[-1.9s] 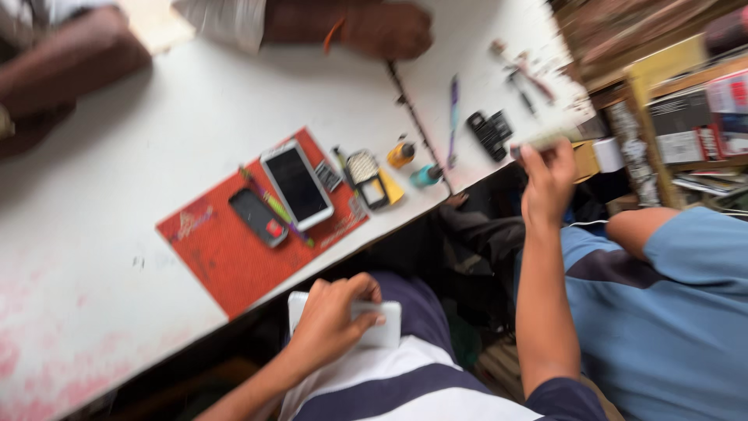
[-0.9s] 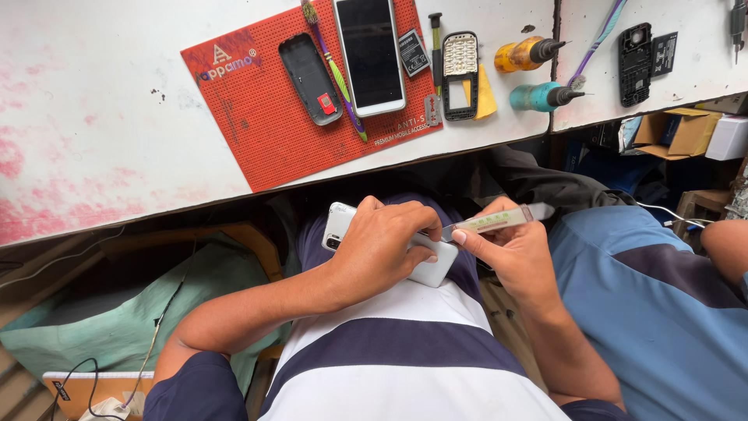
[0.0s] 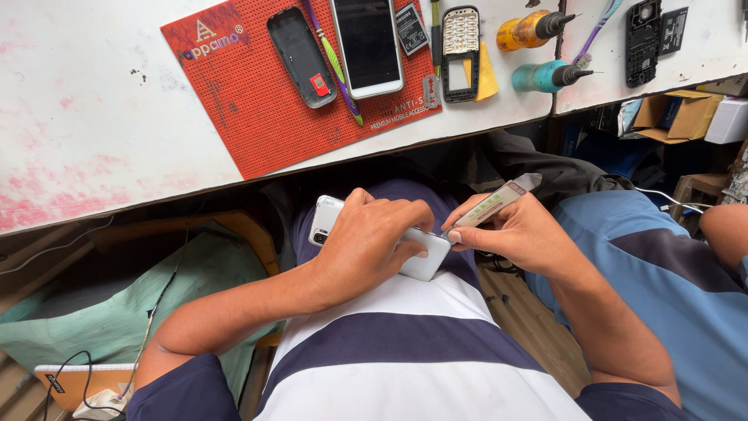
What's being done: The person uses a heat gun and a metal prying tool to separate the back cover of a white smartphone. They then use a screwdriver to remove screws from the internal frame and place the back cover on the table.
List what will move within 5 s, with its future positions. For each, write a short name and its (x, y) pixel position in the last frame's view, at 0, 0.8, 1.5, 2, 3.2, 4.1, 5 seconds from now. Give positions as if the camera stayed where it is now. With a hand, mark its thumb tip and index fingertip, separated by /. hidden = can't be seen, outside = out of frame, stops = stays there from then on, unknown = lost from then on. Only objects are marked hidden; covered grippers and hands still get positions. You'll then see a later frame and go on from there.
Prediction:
white smartphone: (380, 239) (374, 235) (441, 228) (416, 230) (397, 223) (407, 224) (409, 222)
phone back cover: (380, 239) (374, 235) (441, 228) (416, 230) (397, 223) (407, 224) (409, 222)
flat metal prying tool: (491, 205) (498, 231) (528, 133) (489, 119) (465, 67) stops
teal needle-tip squeeze bottle: (546, 76) (546, 76) (546, 76) (546, 76) (560, 110) (523, 201) (524, 201)
left hand: (426, 252)/(424, 233) (418, 243)/(426, 233) (454, 194)/(447, 169) (440, 196)/(424, 163) (403, 183)/(383, 170) (422, 190)/(408, 172) (419, 187)/(401, 169)
right hand: (455, 234)/(447, 228) (450, 234)/(449, 226) (482, 170)/(476, 159) (445, 164)/(436, 155) (518, 108)/(586, 83) (502, 210)/(541, 181) (503, 212)/(541, 186)

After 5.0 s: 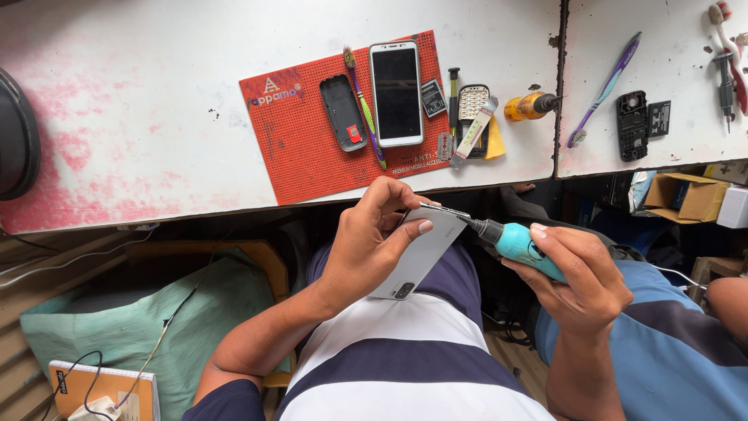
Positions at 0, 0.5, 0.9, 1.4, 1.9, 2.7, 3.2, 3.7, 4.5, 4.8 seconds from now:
white smartphone: (416, 253) (413, 251) (413, 248) (411, 246) (406, 243) (399, 243) (397, 240) (397, 229) (393, 208) (387, 194)
phone back cover: (416, 253) (413, 251) (413, 248) (411, 246) (406, 243) (399, 243) (397, 240) (397, 229) (393, 208) (387, 194)
teal needle-tip squeeze bottle: (522, 247) (523, 247) (520, 244) (531, 248) (530, 246) (514, 243) (512, 238) (509, 240) (503, 247) (500, 249)
left hand: (428, 223)/(413, 206) (423, 221)/(408, 205) (424, 219)/(410, 203) (419, 217)/(405, 201) (409, 213)/(392, 198) (388, 200)/(370, 183) (385, 193)/(367, 176) (379, 182)/(361, 166) (366, 159)/(349, 143) (358, 146)/(339, 130)
right hand: (503, 255)/(537, 233) (506, 254)/(539, 233) (502, 252)/(535, 229) (513, 255)/(545, 234) (510, 255)/(545, 233) (491, 247)/(527, 228) (489, 243)/(525, 223) (487, 245)/(523, 225) (481, 254)/(515, 234) (479, 259)/(511, 236)

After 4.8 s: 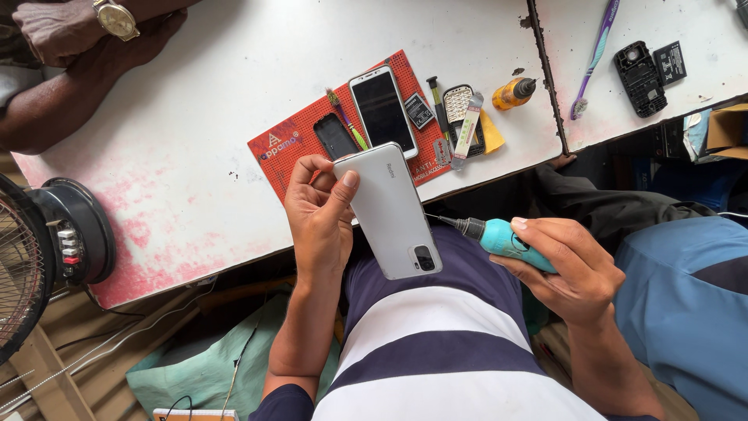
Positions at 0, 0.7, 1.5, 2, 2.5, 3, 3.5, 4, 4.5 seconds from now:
white smartphone: (388, 212) (373, 193) (359, 178) (359, 171) (377, 154) stops
phone back cover: (388, 212) (373, 193) (359, 178) (359, 171) (377, 154) stops
teal needle-tip squeeze bottle: (508, 241) (505, 249) (509, 254) (511, 258) (486, 255) (492, 251) (508, 245) (524, 241) (523, 235)
left hand: (349, 175)/(331, 165) (324, 160)/(306, 151) (303, 146)/(284, 141) (303, 140)/(284, 133) (325, 125)/(309, 119) stops
right hand: (493, 254)/(517, 226) (490, 262)/(513, 233) (493, 266)/(519, 238) (494, 268)/(522, 242) (471, 262)/(493, 238) (478, 259)/(501, 237) (494, 252)/(520, 231) (507, 246)/(536, 225) (507, 244)/(538, 221)

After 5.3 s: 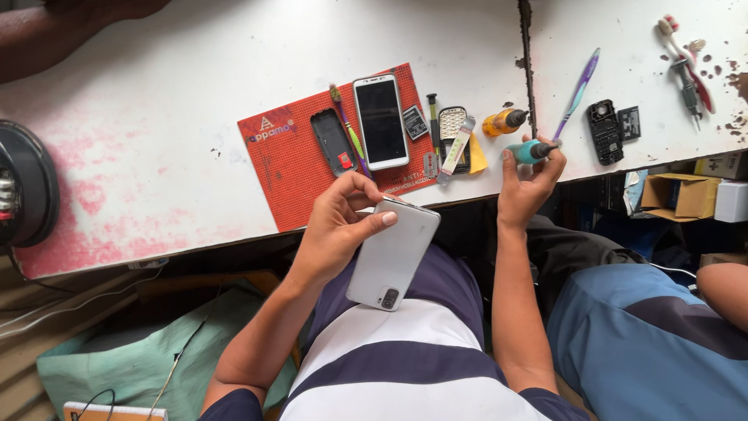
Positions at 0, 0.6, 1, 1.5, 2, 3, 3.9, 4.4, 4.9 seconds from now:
white smartphone: (392, 254) (397, 261) (396, 265) (389, 269) (385, 278) (378, 268) (379, 273) (392, 266) (393, 268)
phone back cover: (392, 254) (397, 261) (396, 265) (392, 271) (388, 279) (381, 268) (383, 274) (394, 266) (398, 265)
left hand: (391, 217)/(376, 201) (407, 230)/(392, 216) (408, 237)/(396, 229) (405, 241)/(394, 232) (394, 244)/(400, 192) (376, 234)/(396, 210) (393, 240)/(403, 213) (399, 226)/(395, 201) (401, 227)/(399, 204)
right hand: (501, 136)/(546, 122) (455, 224)/(434, 219) (447, 231)/(430, 221) (422, 245)/(416, 224) (420, 244)/(417, 228) (426, 228)/(416, 207) (419, 231)/(424, 221) (395, 253)/(396, 199) (402, 249)/(399, 202)

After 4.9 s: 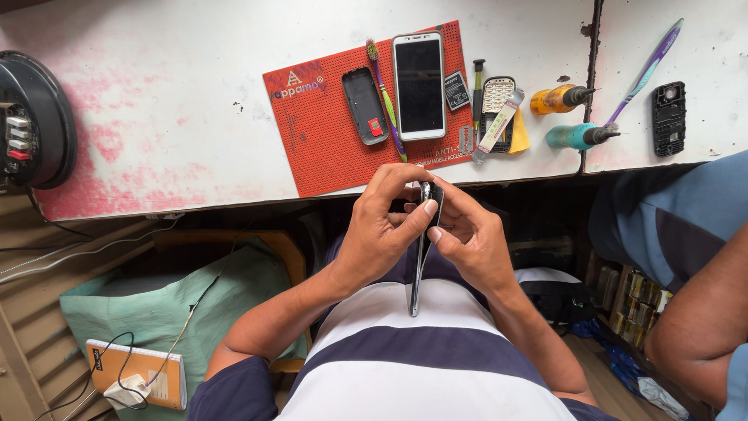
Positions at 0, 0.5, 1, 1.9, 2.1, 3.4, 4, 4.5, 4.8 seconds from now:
phone back cover: (424, 246) (427, 240) (427, 247) (433, 251) (433, 251) (443, 243) (442, 249) (441, 255) (450, 256)
left hand: (434, 206)/(434, 180) (431, 202)/(429, 178) (437, 221)/(428, 175) (435, 223)/(430, 184) (435, 222)/(430, 186) (404, 219)/(412, 179) (405, 232)/(413, 189) (407, 251)/(415, 198) (402, 251)/(407, 195)
right hand: (431, 229)/(430, 177) (438, 227)/(431, 178) (422, 263)/(426, 183) (438, 269)/(429, 190) (440, 269)/(430, 191) (457, 262)/(438, 185) (452, 277)/(438, 180) (453, 275)/(433, 188) (462, 274)/(448, 185)

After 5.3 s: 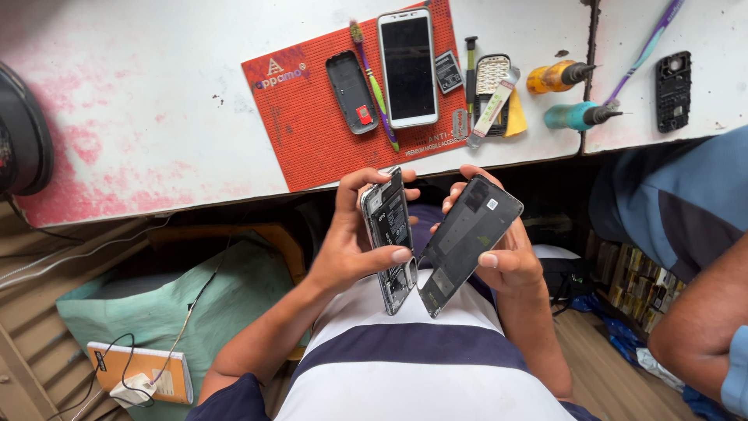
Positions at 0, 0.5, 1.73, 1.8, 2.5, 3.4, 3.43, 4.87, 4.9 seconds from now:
white smartphone: (389, 240) (362, 222) (326, 197) (328, 194) (246, 193) (362, 210) (364, 218) hidden hidden
phone back cover: (467, 243) (485, 232) (499, 225) (499, 223) (312, 89) (294, 93) (294, 93) hidden hidden
left hand: (407, 256)/(385, 175) (366, 196)/(340, 150) (305, 185)/(264, 146) (306, 180)/(265, 144) (208, 184)/(177, 166) (282, 167)/(332, 151) (300, 172)/(347, 158) outside outside
right hand: (480, 257)/(466, 169) (507, 249)/(495, 154) (522, 259)/(569, 173) (525, 258)/(574, 174) (288, 123)/(316, 81) (399, 174)/(393, 154) (398, 178)/(393, 160) outside outside

